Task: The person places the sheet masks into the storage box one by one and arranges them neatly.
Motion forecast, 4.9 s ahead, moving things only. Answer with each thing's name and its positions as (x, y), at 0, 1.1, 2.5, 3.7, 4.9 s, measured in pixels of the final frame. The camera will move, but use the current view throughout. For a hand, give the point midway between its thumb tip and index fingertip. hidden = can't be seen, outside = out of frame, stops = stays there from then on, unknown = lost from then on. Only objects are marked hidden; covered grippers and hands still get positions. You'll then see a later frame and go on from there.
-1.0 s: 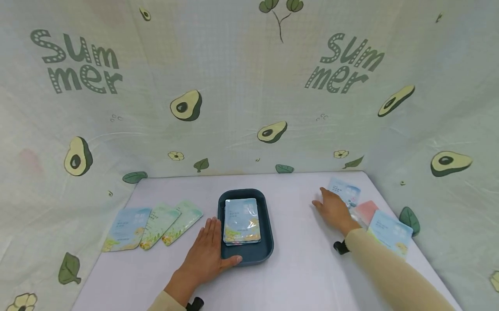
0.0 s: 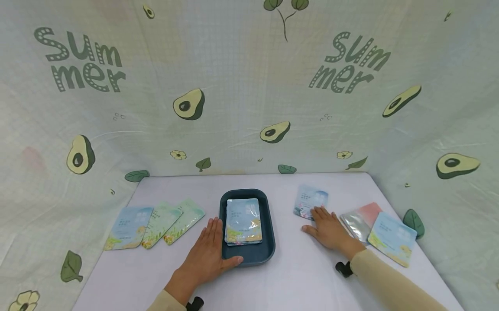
blue sheet mask with pink flowers: (311, 203) (302, 218) (299, 216) (298, 194) (244, 211)
right hand: (311, 221) (307, 213) (307, 208) (309, 185) (254, 199)

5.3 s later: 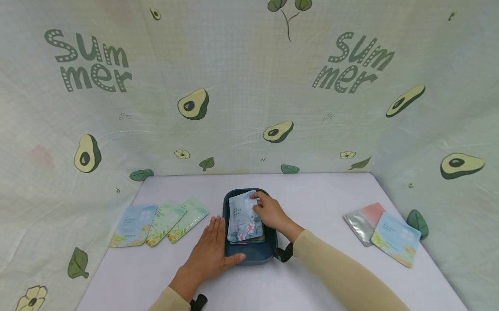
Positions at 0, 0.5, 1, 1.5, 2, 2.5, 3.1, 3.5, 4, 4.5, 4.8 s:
light blue sheet mask with yellow flowers: (396, 238) (396, 238) (396, 238) (396, 238) (397, 237) (375, 226) (313, 212) (307, 211) stops
pink and silver sheet mask: (365, 222) (365, 222) (365, 222) (365, 222) (365, 222) (353, 214) (339, 212) stops
right hand: (252, 203) (253, 207) (258, 201) (308, 202) (371, 227) (356, 225) (297, 219) (306, 204) (309, 205) stops

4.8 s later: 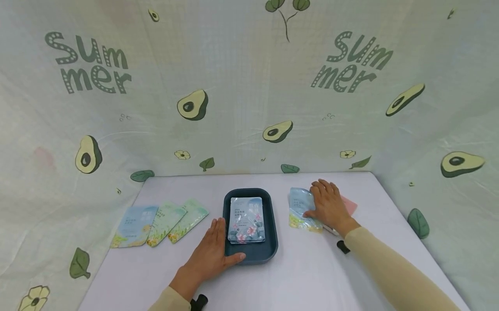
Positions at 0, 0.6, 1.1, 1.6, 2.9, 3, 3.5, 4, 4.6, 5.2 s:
light blue sheet mask with yellow flowers: (306, 210) (306, 211) (308, 208) (307, 199) (254, 208) (251, 211) (245, 217) stops
pink and silver sheet mask: (340, 213) (340, 213) (340, 213) (340, 213) (340, 213) (340, 213) (340, 213) (340, 213) (335, 210) (318, 212)
right hand: (311, 205) (312, 204) (312, 199) (314, 189) (261, 196) (258, 198) (253, 204) (258, 201) (316, 206) (313, 221)

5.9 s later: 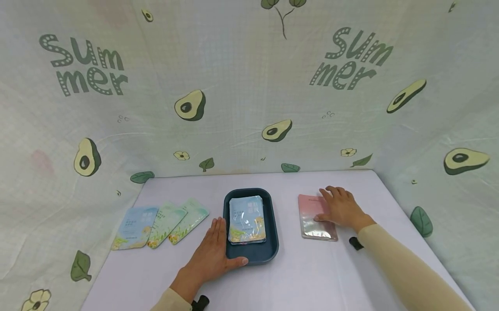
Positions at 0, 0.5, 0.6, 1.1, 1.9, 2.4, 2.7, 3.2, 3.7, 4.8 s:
pink and silver sheet mask: (317, 217) (316, 218) (315, 218) (314, 217) (317, 205) (308, 205) (304, 202) (282, 197) (252, 211) (246, 218)
right hand: (321, 206) (320, 210) (320, 211) (316, 206) (327, 194) (321, 193) (316, 188) (293, 182) (259, 196) (267, 198)

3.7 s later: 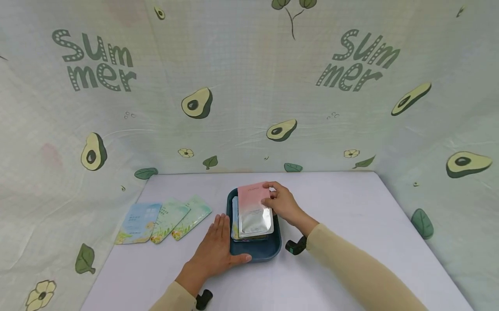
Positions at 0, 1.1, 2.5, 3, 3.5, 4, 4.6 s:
light blue sheet mask with yellow flowers: (140, 223) (140, 223) (140, 223) (140, 223) (177, 221) (186, 230) (185, 230)
right hand: (263, 194) (271, 197) (274, 230) unknown

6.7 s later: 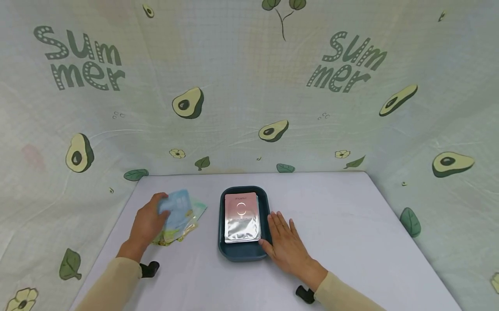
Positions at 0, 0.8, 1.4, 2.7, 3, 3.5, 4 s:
light blue sheet mask with yellow flowers: (176, 212) (179, 214) (186, 211) (240, 211) (241, 212) (244, 219) (244, 219)
left hand: (165, 205) (169, 211) (174, 207) (233, 205) (233, 205) (198, 199) (162, 233)

